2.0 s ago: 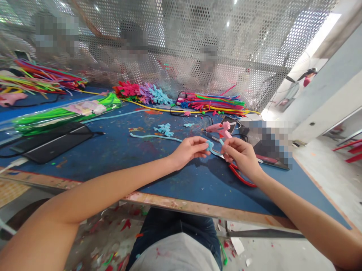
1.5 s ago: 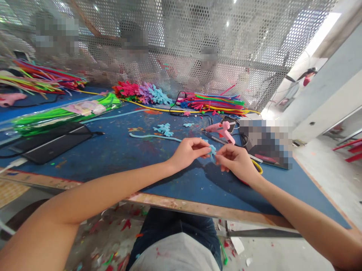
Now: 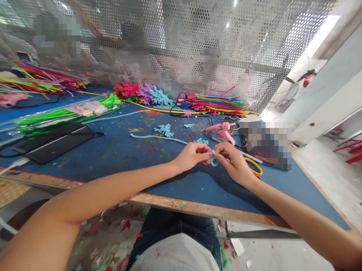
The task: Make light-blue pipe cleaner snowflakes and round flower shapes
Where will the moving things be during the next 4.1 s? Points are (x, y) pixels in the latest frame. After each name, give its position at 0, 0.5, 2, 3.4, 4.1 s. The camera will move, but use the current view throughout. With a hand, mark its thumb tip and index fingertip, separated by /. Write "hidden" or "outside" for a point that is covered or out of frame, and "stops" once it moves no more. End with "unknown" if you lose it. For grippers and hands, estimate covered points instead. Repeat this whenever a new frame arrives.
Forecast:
light-blue pipe cleaner flower: (213, 157) (216, 161) (210, 153) (214, 147) (214, 150)
left hand: (216, 156)/(214, 156) (218, 161)/(214, 161) (214, 155)/(212, 154) (214, 150)/(210, 146) (214, 151)/(213, 150)
right hand: (217, 156)/(216, 157) (234, 144)/(234, 145) (215, 156)/(216, 158) (214, 152)/(214, 152) (215, 152)/(214, 157)

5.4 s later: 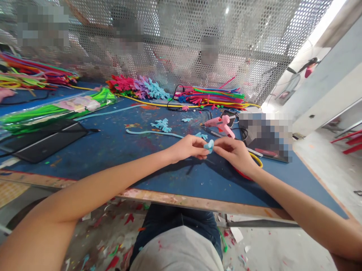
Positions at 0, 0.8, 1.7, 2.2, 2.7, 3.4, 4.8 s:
light-blue pipe cleaner flower: (209, 146) (213, 146) (216, 151) (213, 148) (214, 147) (212, 144) (214, 148)
left hand: (212, 153)/(211, 152) (212, 143)/(211, 146) (216, 148)/(215, 150) (214, 144)/(213, 146) (216, 149)/(215, 150) (213, 143)/(211, 144) (215, 147)/(212, 149)
right hand: (215, 149)/(212, 147) (219, 153)/(217, 157) (221, 158)/(228, 166) (217, 157)/(222, 162) (220, 154)/(221, 162) (218, 153)/(216, 150) (220, 148)/(218, 150)

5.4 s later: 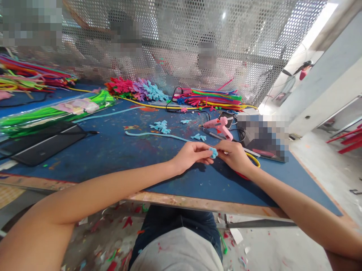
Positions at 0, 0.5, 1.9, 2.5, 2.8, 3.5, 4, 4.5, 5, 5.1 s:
light-blue pipe cleaner flower: (213, 153) (214, 156) (213, 147) (209, 152) (210, 151) (210, 151) (207, 156) (207, 154) (211, 148) (211, 149)
left hand: (215, 154)/(215, 153) (216, 157)/(216, 157) (213, 150)/(210, 143) (209, 151)/(209, 147) (210, 152)/(210, 153) (210, 150)/(211, 151) (206, 155)/(207, 157) (211, 150)/(206, 147) (210, 150)/(210, 150) (209, 150)/(209, 150)
right hand: (216, 151)/(212, 154) (216, 151)/(212, 151) (217, 150)/(218, 153) (214, 151)/(211, 149) (212, 153)/(212, 152) (214, 153)/(212, 154) (211, 157)/(209, 158) (213, 154)/(211, 154) (217, 149)/(217, 151) (215, 152)/(216, 154)

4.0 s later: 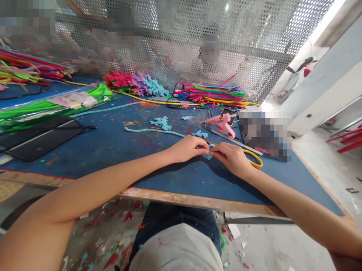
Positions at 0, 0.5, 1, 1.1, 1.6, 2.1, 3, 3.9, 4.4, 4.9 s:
light-blue pipe cleaner flower: (209, 154) (209, 152) (214, 146) (213, 147) (216, 147) (215, 149) (210, 154) (212, 153) (213, 146) (214, 148)
left hand: (209, 153)/(209, 154) (213, 148)/(208, 145) (212, 147)/(212, 148) (212, 148)/(211, 148) (217, 152)/(216, 148) (215, 152)/(213, 150) (212, 152)/(209, 145) (214, 150)/(201, 145) (215, 147)/(214, 150) (213, 149)/(212, 149)
right hand: (213, 155)/(211, 155) (216, 152)/(213, 151) (219, 147)/(219, 149) (218, 149)/(218, 151) (219, 153)/(226, 161) (217, 155)/(223, 163) (215, 157)/(207, 150) (214, 155)/(215, 157) (216, 151)/(220, 159) (215, 152)/(218, 160)

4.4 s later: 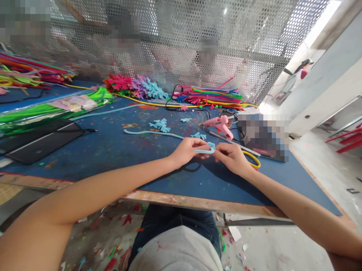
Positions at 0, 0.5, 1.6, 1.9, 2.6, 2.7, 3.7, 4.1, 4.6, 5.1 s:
light-blue pipe cleaner flower: (210, 148) (212, 149) (212, 157) (213, 147) (212, 152) (212, 148) (197, 145) (201, 161) (195, 169) (199, 165)
left hand: (213, 148)/(212, 151) (211, 150)/(210, 150) (215, 155)/(212, 156) (214, 149)/(212, 148) (210, 152)/(207, 143) (210, 150)/(206, 140) (193, 127)/(204, 136) (196, 125)/(216, 134) (201, 135)/(209, 131) (221, 177)/(231, 145)
right hand: (213, 152)/(218, 161) (213, 153)/(216, 161) (216, 158)/(225, 165) (215, 151)/(221, 158) (212, 156)/(215, 163) (211, 152)/(214, 160) (212, 151)/(210, 148) (207, 156)/(207, 161) (205, 167)/(199, 168) (206, 166)/(201, 166)

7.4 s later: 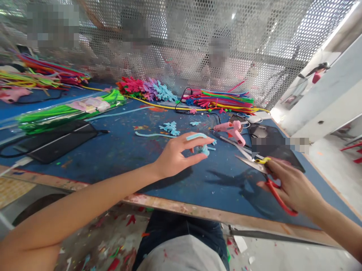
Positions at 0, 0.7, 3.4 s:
light-blue pipe cleaner flower: (204, 150) (206, 156) (189, 165)
red and yellow scissors: (264, 170) (247, 177) (242, 180)
left hand: (205, 156)/(213, 143) (208, 166)/(219, 154) (86, 209)/(101, 216)
right hand: (259, 183)/(268, 179) (249, 185)/(262, 185) (206, 166)/(202, 164)

